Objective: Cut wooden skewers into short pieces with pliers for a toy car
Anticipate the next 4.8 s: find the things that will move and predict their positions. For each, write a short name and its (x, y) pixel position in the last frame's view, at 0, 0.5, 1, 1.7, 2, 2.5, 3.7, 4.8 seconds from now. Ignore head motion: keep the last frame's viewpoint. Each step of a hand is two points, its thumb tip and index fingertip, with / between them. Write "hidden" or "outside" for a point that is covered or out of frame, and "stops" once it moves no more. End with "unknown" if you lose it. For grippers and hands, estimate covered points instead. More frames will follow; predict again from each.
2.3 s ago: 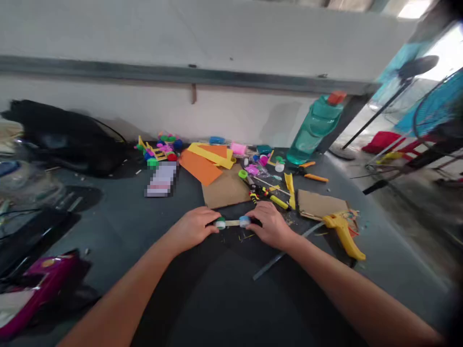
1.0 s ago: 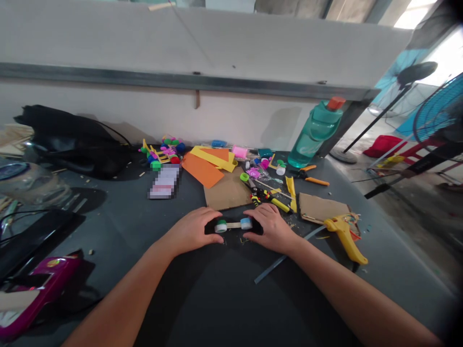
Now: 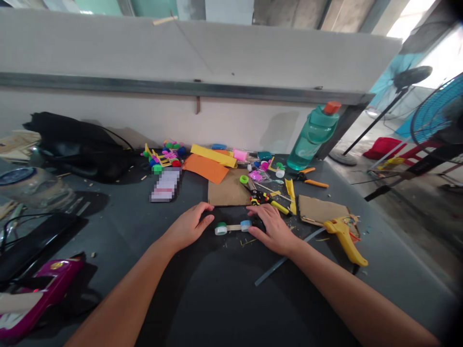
left hand: (212, 216)/(214, 210) (223, 240)/(223, 218) (223, 235)/(223, 226) (224, 235)/(225, 228) (223, 236)/(225, 227) (223, 238)/(225, 220) (223, 237)/(223, 228) (224, 235)/(224, 229)
right hand: (249, 228)/(246, 210) (250, 235)/(246, 216) (249, 230)/(246, 223) (247, 230)/(247, 225) (248, 230)/(246, 224) (249, 232)/(245, 218) (248, 231)/(247, 223) (248, 231)/(246, 225)

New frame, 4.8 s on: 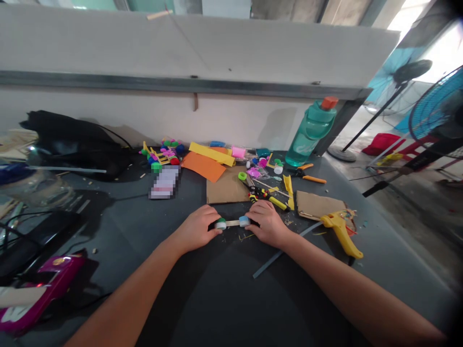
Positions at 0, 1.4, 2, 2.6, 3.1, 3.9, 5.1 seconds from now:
toy car with wooden stick chassis and bottle-cap wheels: (233, 223) (237, 222) (237, 222) (237, 222) (237, 222) (237, 222) (238, 210)
left hand: (222, 230)/(223, 225) (225, 235)/(228, 215) (210, 209)/(213, 213) (213, 212)/(210, 221) (212, 209)/(211, 213) (210, 208)/(214, 205) (229, 215)/(227, 207)
right hand: (246, 226)/(244, 221) (267, 199)/(263, 190) (268, 210)/(266, 201) (268, 221)/(271, 219) (272, 216)/(272, 210) (274, 214)/(273, 206) (251, 214)/(250, 208)

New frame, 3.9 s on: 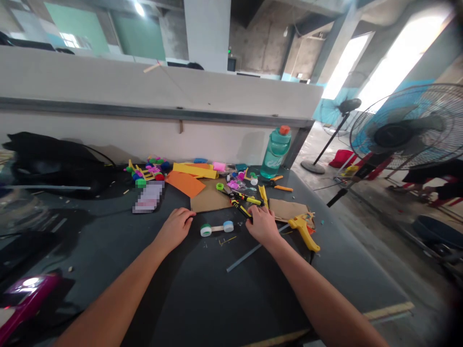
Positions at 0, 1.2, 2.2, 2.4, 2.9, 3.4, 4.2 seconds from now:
toy car with wooden stick chassis and bottle-cap wheels: (217, 228) (219, 218) stops
left hand: (193, 218)/(197, 216) (210, 223)/(209, 217) (209, 223)/(209, 218) (209, 223)/(209, 218) (211, 221)/(209, 218) (207, 224)/(209, 211) (196, 221)/(207, 213)
right hand: (250, 220)/(249, 213) (230, 222)/(229, 216) (227, 220)/(228, 217) (227, 219)/(227, 217) (229, 217)/(227, 213) (229, 218)/(227, 208) (230, 220)/(227, 208)

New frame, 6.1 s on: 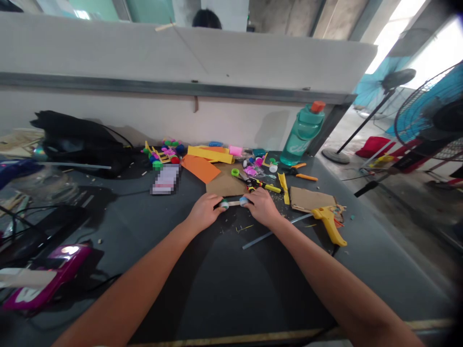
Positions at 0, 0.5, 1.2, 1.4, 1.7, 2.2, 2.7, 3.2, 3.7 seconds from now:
left hand: (228, 208)/(224, 206) (227, 207)/(225, 205) (224, 208)/(224, 194) (225, 207)/(226, 199) (225, 207)/(226, 200) (225, 206)/(227, 202) (225, 207)/(226, 202) (224, 209)/(226, 191) (222, 205)/(225, 197)

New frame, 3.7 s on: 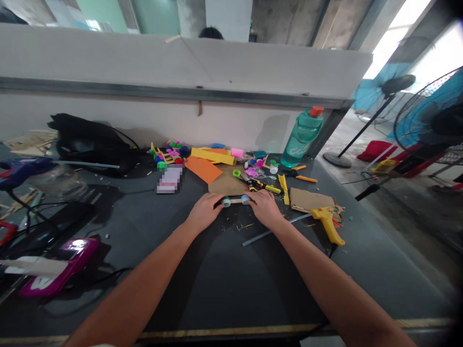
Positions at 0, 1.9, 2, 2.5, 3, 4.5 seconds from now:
yellow hot glue gun: (326, 221) (325, 204) (308, 200) (260, 207) (258, 208) (256, 209)
right hand: (249, 201)/(244, 195) (308, 209)/(315, 201) (296, 206)/(298, 200) (252, 213)/(248, 212) (250, 214)/(248, 216) (249, 216)/(247, 226)

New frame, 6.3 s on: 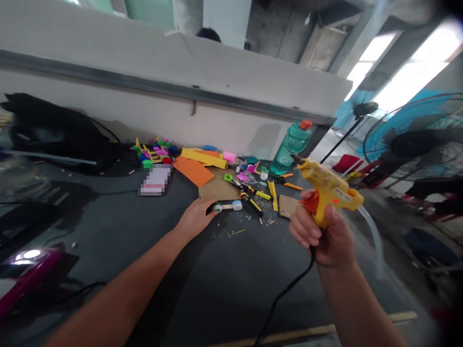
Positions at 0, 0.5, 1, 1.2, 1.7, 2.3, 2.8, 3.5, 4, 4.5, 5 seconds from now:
yellow hot glue gun: (326, 189) (314, 215) (307, 218) stops
right hand: (325, 202)/(297, 198) (307, 224)/(314, 216) (307, 225)/(315, 217) (279, 206)/(281, 196) (238, 212)/(236, 201) (236, 211)/(235, 208) (236, 211)/(234, 209) (236, 212)/(233, 202) (239, 210)/(237, 206) stops

